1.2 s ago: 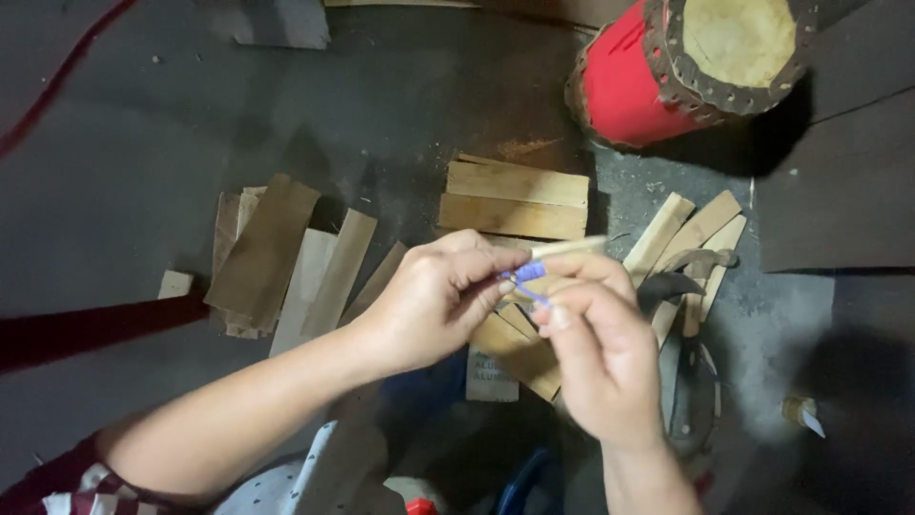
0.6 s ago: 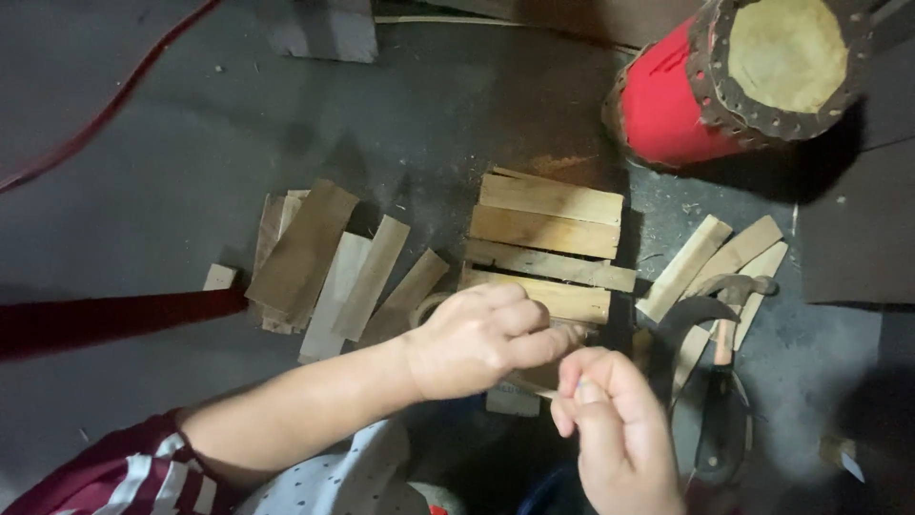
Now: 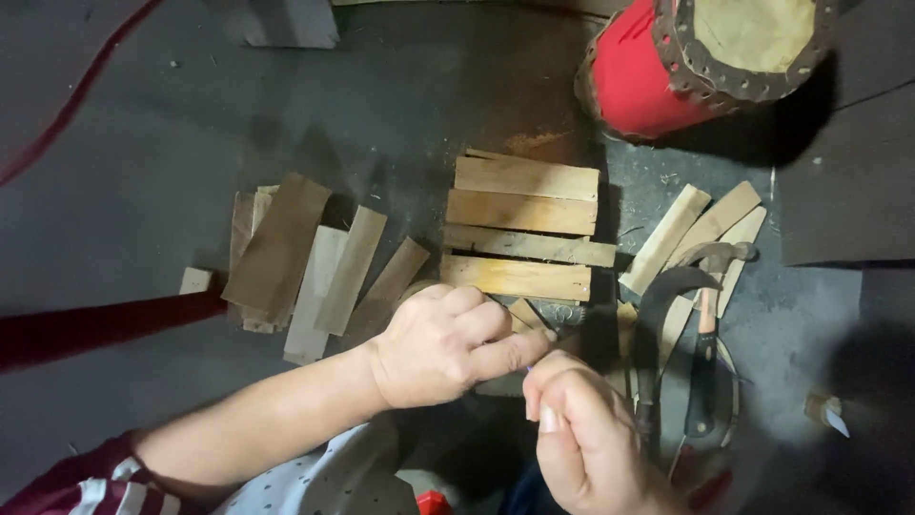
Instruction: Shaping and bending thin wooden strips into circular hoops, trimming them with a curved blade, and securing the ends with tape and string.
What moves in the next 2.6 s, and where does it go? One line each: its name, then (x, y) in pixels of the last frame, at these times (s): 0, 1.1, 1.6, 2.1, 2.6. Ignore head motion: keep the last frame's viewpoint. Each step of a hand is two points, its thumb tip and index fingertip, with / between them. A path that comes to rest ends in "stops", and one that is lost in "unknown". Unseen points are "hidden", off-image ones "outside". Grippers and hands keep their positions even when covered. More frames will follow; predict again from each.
thin wooden hoop: hidden (442, 262) (455, 247) (481, 268) (411, 228)
purple string: hidden (512, 324) (514, 343) (480, 355) (488, 315)
left hand: (519, 334)/(546, 329) (513, 309)/(533, 320) (512, 319)/(523, 340) (525, 326)/(500, 367) (491, 262)/(504, 284)
right hand: (552, 397)/(542, 417) (541, 348)/(547, 339) (544, 312)/(533, 291) (540, 307)/(517, 307) (508, 309)/(497, 328)

